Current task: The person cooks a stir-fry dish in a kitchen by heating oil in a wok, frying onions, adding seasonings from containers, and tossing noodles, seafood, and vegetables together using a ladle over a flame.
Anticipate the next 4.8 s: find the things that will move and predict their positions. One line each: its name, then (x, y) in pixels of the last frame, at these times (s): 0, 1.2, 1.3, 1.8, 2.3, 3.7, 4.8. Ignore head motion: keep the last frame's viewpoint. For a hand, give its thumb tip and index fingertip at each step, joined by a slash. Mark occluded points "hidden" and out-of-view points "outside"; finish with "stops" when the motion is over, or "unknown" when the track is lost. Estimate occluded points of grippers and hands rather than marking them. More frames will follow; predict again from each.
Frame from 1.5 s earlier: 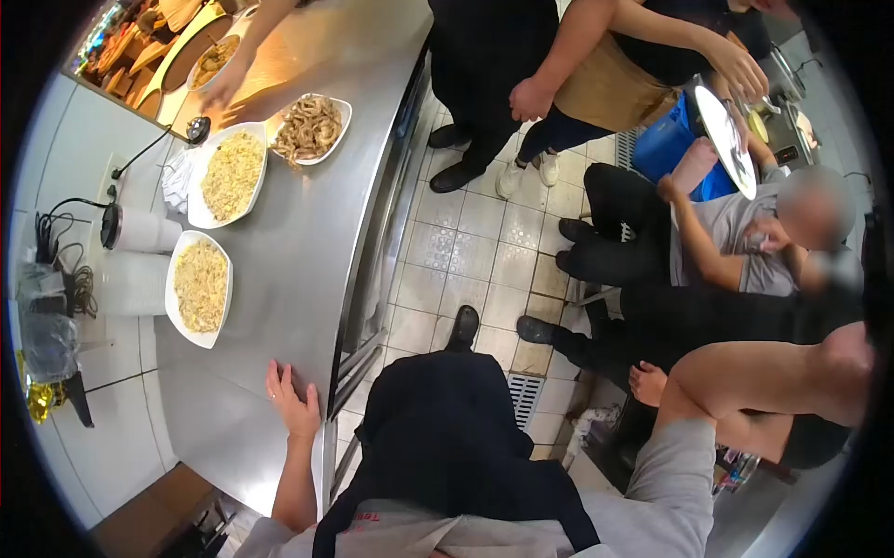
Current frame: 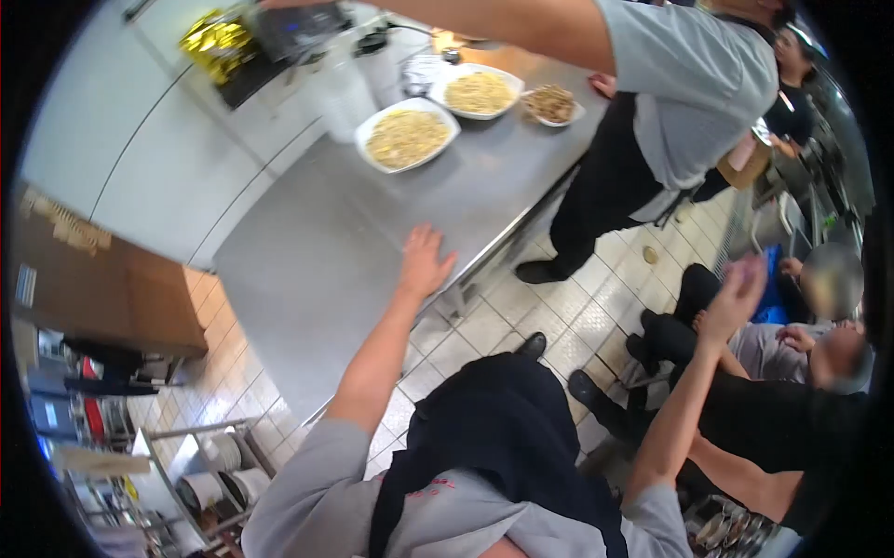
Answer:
left hand: (452, 253)/(439, 231) (408, 434)/(402, 428) (410, 442)/(406, 437) (422, 450)/(417, 446) (422, 462)/(415, 454) (440, 436)/(439, 427) (463, 462)/(469, 452)
right hand: (740, 267)/(756, 256) (559, 456)/(569, 453) (580, 473)/(585, 477) (551, 463)/(553, 460) (560, 467)/(559, 464) (566, 488)/(569, 483) outside/(425, 552)

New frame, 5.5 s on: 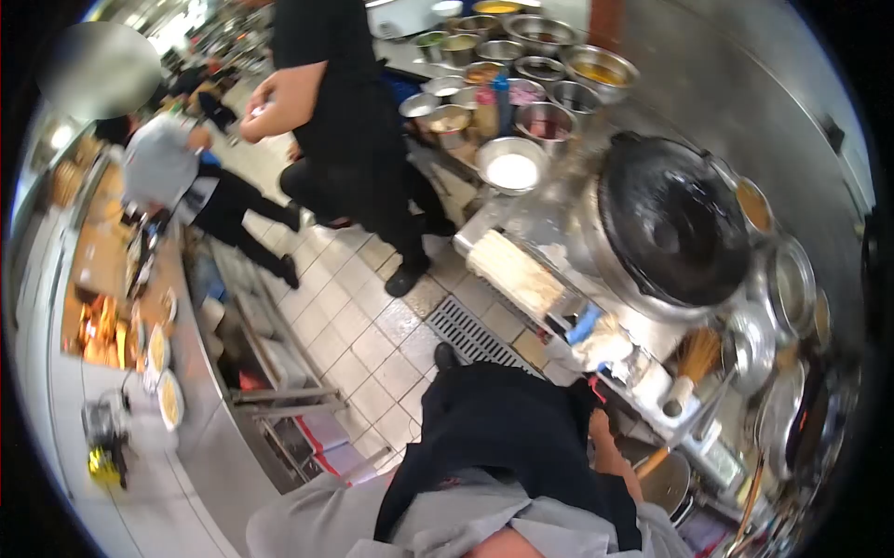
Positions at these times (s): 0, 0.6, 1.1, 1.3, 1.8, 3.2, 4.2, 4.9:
left hand: (427, 437)/(420, 434) (438, 436)/(431, 436) (427, 409)/(418, 411) (427, 386)/(422, 387) (442, 381)/(438, 378) (428, 368)/(423, 365) (336, 359)/(338, 365) (302, 301)/(309, 311)
right hand: (588, 412)/(589, 414) (576, 412)/(576, 415) (560, 402)/(563, 400) (562, 407)/(566, 405) (562, 418)/(567, 418) (561, 413)/(565, 415) (408, 257)/(414, 259) (371, 200)/(375, 202)

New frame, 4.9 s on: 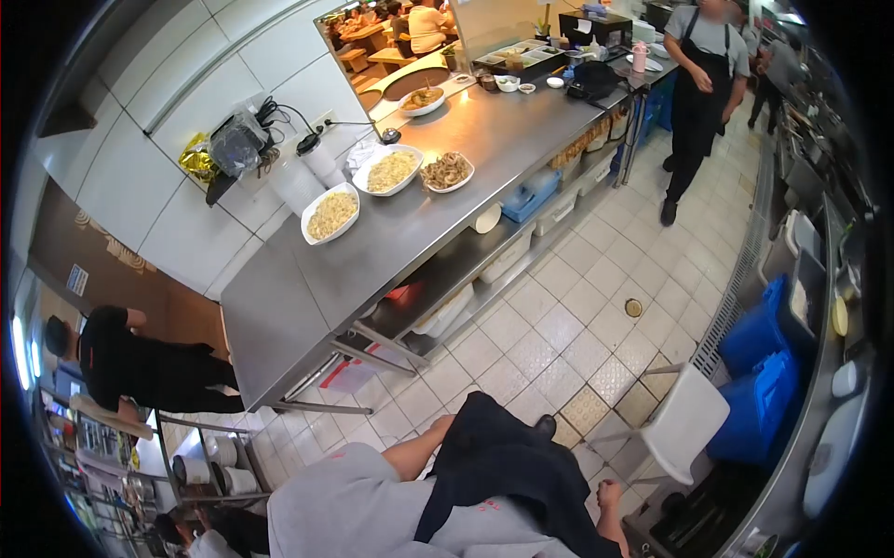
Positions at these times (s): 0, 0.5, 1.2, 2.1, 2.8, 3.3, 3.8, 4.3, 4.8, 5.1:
left hand: (467, 426)/(460, 426) (461, 425)/(458, 426) (491, 465)/(489, 467) (508, 486)/(506, 485) (511, 488)/(508, 490) (512, 495)/(509, 498) (509, 494)/(506, 491) stops
right hand: (600, 484)/(599, 483) (589, 432)/(591, 432) (600, 378)/(599, 380) (608, 418)/(610, 415) (619, 429)/(622, 424) (611, 423)/(613, 420) stops

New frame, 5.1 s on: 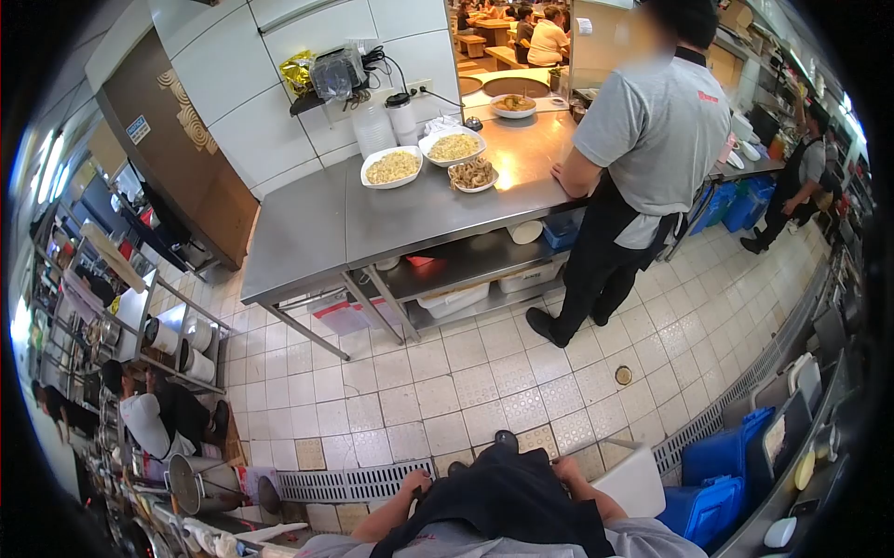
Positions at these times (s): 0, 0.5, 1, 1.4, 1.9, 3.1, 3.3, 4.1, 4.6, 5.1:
left hand: (428, 482)/(428, 476) (427, 484)/(426, 478) (429, 479)/(428, 475) (428, 478)/(423, 479) (486, 398)/(483, 398) (583, 211)/(585, 209) (580, 186)/(579, 180) (561, 232)/(544, 228) (539, 397)/(530, 405) (488, 406)/(480, 412)
right hand: (547, 466)/(552, 463) (518, 450)/(518, 450) (507, 476)/(512, 474) (529, 458)/(536, 462) (612, 355)/(610, 358) (625, 192)/(629, 201) (619, 188)/(624, 194) (595, 177)/(596, 184) (532, 243)/(530, 251) (435, 315)/(441, 317)

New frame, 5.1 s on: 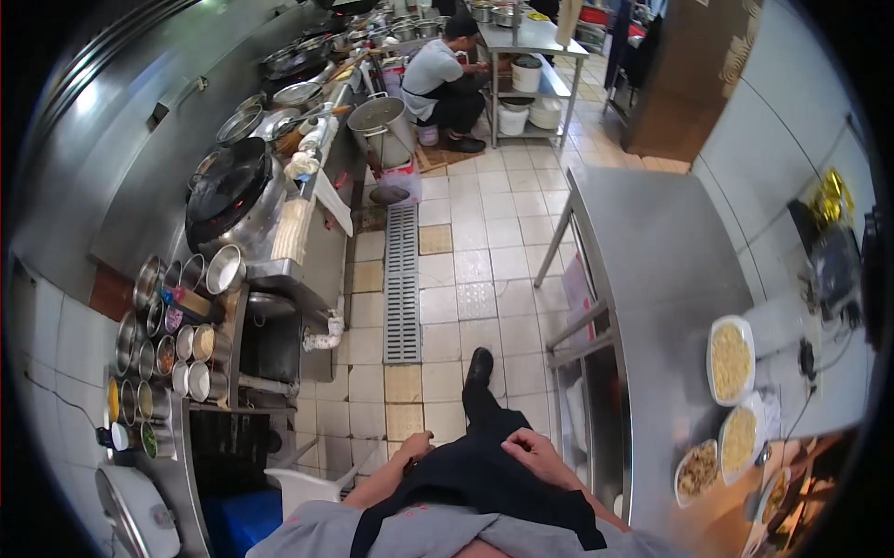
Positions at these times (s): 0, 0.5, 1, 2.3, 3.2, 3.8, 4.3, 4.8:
long steel ladle with wooden handle: (307, 116) (307, 116) (307, 116) (307, 116) (226, 151) (156, 259) (178, 215) (228, 172)
left hand: (432, 446)/(430, 435) (390, 358)/(388, 362) (372, 272)/(372, 274) (352, 169)/(344, 175) (339, 281)/(342, 290) (225, 328)/(225, 332) (159, 305)/(155, 305) (185, 321)/(181, 313)
right hand: (505, 444)/(506, 447) (456, 268)/(462, 274) (492, 239)/(497, 241) (396, 104)/(399, 110) (260, 135)/(254, 141) (157, 246)/(159, 243) (183, 197)/(176, 205) (230, 171)/(231, 170)

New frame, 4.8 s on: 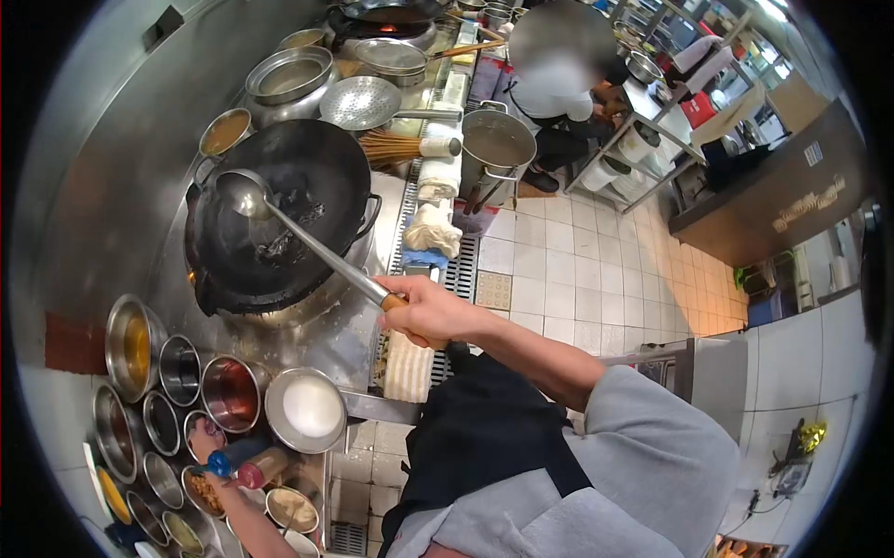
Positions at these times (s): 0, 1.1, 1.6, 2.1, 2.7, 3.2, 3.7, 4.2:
long steel ladle with wooden handle: (328, 255) (337, 251) (339, 245) (381, 187) (380, 169) (348, 179) (289, 330) (314, 276)
handful of sliced red onion: hidden (205, 433) (187, 457) (141, 406) (316, 194) (321, 199) (322, 212) (322, 212)
left hand: (214, 434)/(204, 420) (211, 430)/(201, 423) (187, 449)/(184, 447) (121, 402)/(116, 395) (291, 209)/(279, 203) (321, 230)/(311, 221) (500, 396)/(490, 398) (580, 376)/(576, 380)
right hand: (386, 322)/(365, 289) (403, 315)/(381, 289) (406, 302)/(385, 274) (465, 213)/(438, 199) (473, 151)/(446, 149) (449, 169)/(420, 163) (374, 293)/(358, 297) (399, 231)/(392, 255)

